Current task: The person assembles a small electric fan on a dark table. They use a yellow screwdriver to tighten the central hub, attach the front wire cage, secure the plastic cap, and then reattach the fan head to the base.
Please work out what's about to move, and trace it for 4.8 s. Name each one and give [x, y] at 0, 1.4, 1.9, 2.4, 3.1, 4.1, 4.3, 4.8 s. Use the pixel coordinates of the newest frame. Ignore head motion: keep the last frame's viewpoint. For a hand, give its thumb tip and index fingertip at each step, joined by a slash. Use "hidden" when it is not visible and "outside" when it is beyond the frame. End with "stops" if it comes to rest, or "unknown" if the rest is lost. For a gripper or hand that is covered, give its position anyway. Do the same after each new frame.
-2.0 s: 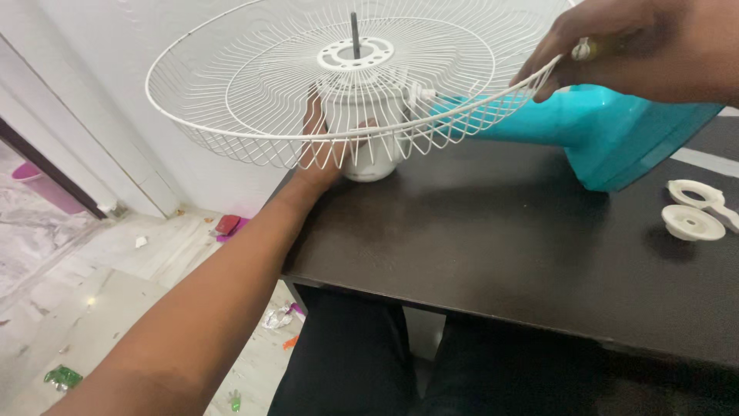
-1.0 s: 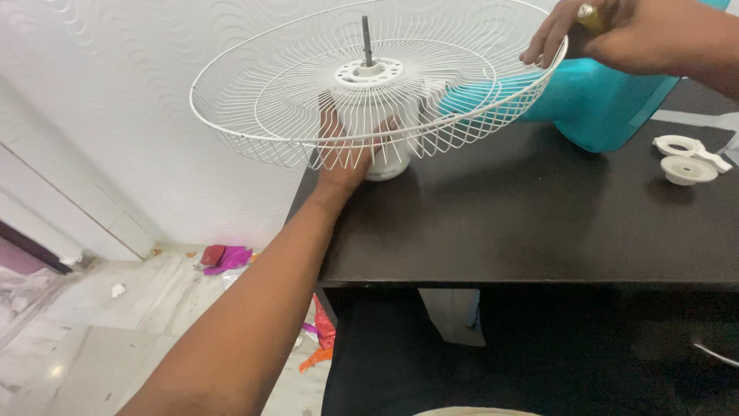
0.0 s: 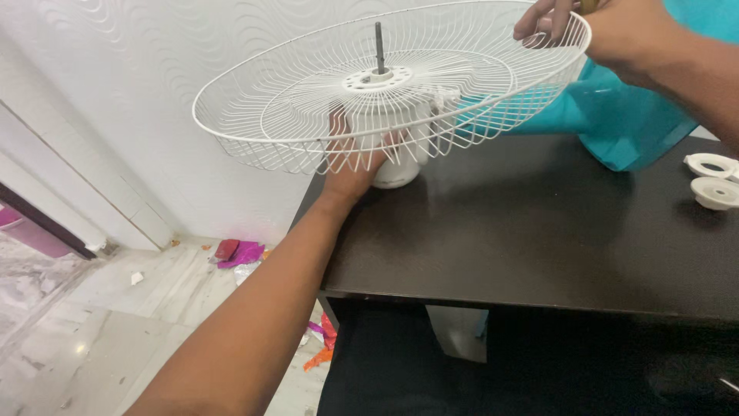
white wire fan cage: [386, 88] [390, 84] [377, 89] [384, 92] [383, 87] [383, 79] [388, 73] [402, 67]
yellow screwdriver: [588, 6] hidden [402, 61] [397, 65] [386, 64] [377, 32] [401, 30] [558, 55]
left hand: [404, 145]/[387, 106] [410, 135]/[352, 98] [405, 139]/[367, 90] [404, 138]/[352, 95] [405, 138]/[349, 97] [277, 136]/[272, 122] [171, 52]/[146, 23] [404, 71]/[384, 54]

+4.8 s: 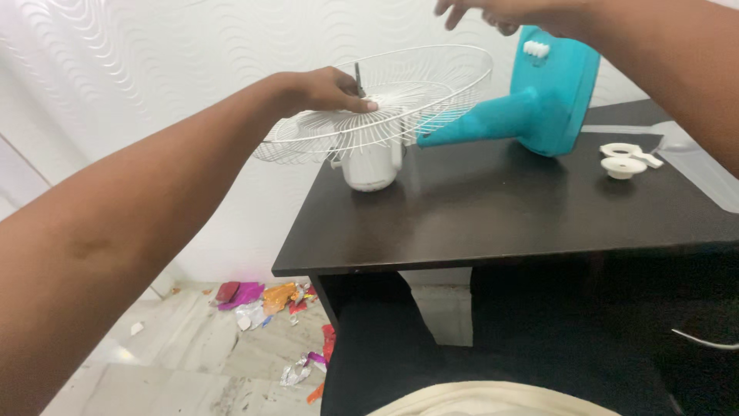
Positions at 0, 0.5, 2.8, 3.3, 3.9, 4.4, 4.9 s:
white wire fan cage: [372, 106] [350, 99] [348, 97] [356, 105] [358, 109] [361, 109] [364, 117]
yellow screwdriver: [506, 84] [646, 92] hidden [346, 10] [354, 38] [367, 65] [371, 74]
white plastic ring nut: [620, 150] [620, 150] hidden [323, 58] [344, 96] [343, 100] [351, 94]
left hand: [374, 110]/[354, 97] [357, 101]/[339, 85] [349, 99]/[336, 87] [352, 103]/[334, 82] [346, 86]/[334, 84] [346, 93]/[337, 86] [348, 103]/[339, 95]
right hand: [465, 15]/[463, 16] [630, 114]/[634, 103] outside [339, 47]/[342, 42] [340, 54]/[351, 68] [361, 102]/[358, 88] [357, 97]/[363, 88]

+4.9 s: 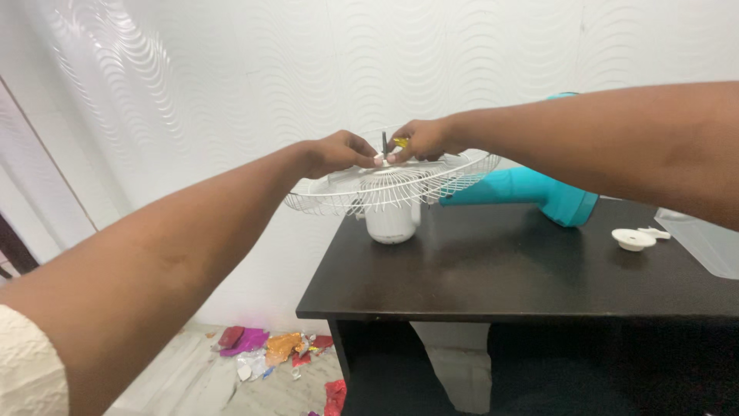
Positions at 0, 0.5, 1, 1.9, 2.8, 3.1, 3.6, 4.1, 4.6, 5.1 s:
right hand: [387, 161]/[392, 153] [395, 167]/[399, 165] [394, 175]/[403, 153] [393, 175]/[405, 162] [394, 173]/[396, 155] [394, 172]/[400, 157] [394, 173]/[389, 156] [393, 173]/[407, 157] [392, 172]/[392, 150] [390, 173]/[404, 161]

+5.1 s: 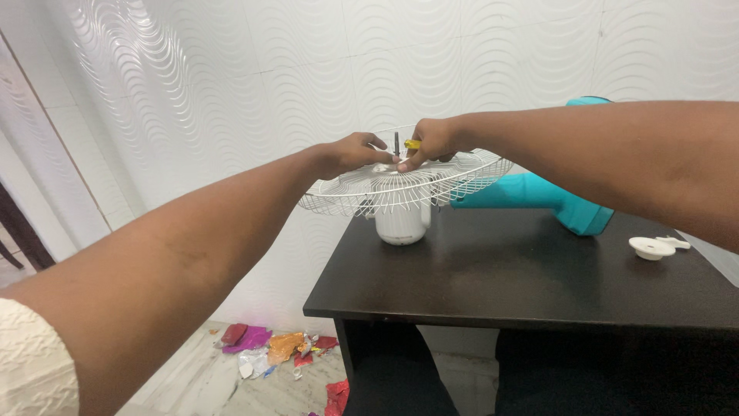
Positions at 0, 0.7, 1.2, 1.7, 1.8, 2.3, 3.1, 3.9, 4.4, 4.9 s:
left hand: [392, 162]/[381, 151] [392, 167]/[378, 127] [386, 165]/[377, 128] [399, 167]/[379, 128] [400, 168]/[382, 128] [391, 166]/[378, 130] [385, 161]/[378, 130] [388, 167]/[379, 131] [390, 164]/[378, 126] [380, 161]/[380, 132]
right hand: [402, 172]/[415, 161] [400, 173]/[398, 156] [400, 173]/[410, 161] [410, 173]/[412, 160] [410, 174]/[413, 161] [412, 170]/[408, 154] [407, 169]/[411, 157] [409, 168]/[406, 153] [408, 167]/[399, 147] [408, 171]/[423, 160]

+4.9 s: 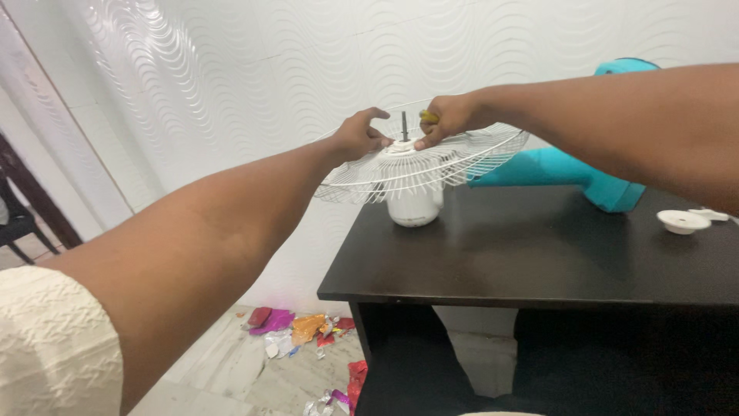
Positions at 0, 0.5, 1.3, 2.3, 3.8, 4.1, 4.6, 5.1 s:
white wire fan cage: [413, 161] [410, 157] [412, 157] [410, 146] [424, 160] stops
yellow screwdriver: [428, 117] [423, 113] [422, 114] [474, 30] [713, 201] [678, 228] [533, 43] [668, 109]
white plastic cap: [682, 222] [682, 222] [682, 222] [682, 222] [682, 222] [656, 231] [482, 82] [473, 44]
left hand: [388, 143]/[386, 112] [398, 148]/[383, 113] [395, 141]/[382, 113] [399, 148]/[390, 117] [506, 169]/[500, 151] [507, 169]/[501, 143] [452, 101]/[448, 42] [491, 54]/[476, 31]
right hand: [417, 151]/[432, 139] [416, 148]/[423, 142] [415, 146]/[416, 132] [453, 63]/[454, 56] [673, 213]/[685, 205] [647, 244]/[663, 219] [490, 68]/[487, 70] [515, 40]/[506, 50]

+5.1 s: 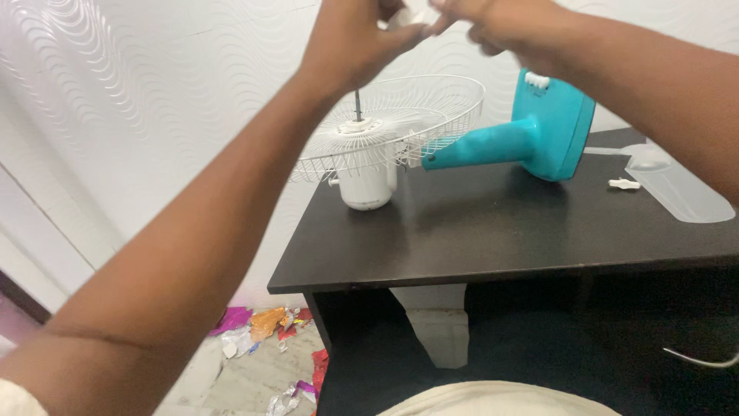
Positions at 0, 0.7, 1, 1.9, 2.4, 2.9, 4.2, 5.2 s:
yellow screwdriver: [585, 88] [701, 153] [704, 149] [710, 11] outside [417, 42] [418, 54] [509, 22]
white plastic cap: [410, 18] [532, 181] [530, 183] [524, 179] stops
translucent fan blade: [658, 165] [638, 157] [642, 157] outside [372, 15] [353, 73] [350, 90] [351, 94]
left hand: [428, 30]/[413, 7] [542, 188]/[517, 187] [541, 191]/[513, 189] unknown
right hand: [452, 19]/[444, 30] [661, 172]/[693, 187] [669, 172]/[685, 180] outside [427, 17]/[432, 24] [397, 63]/[401, 65] [406, 79]/[404, 72] [470, 34]/[487, 75]

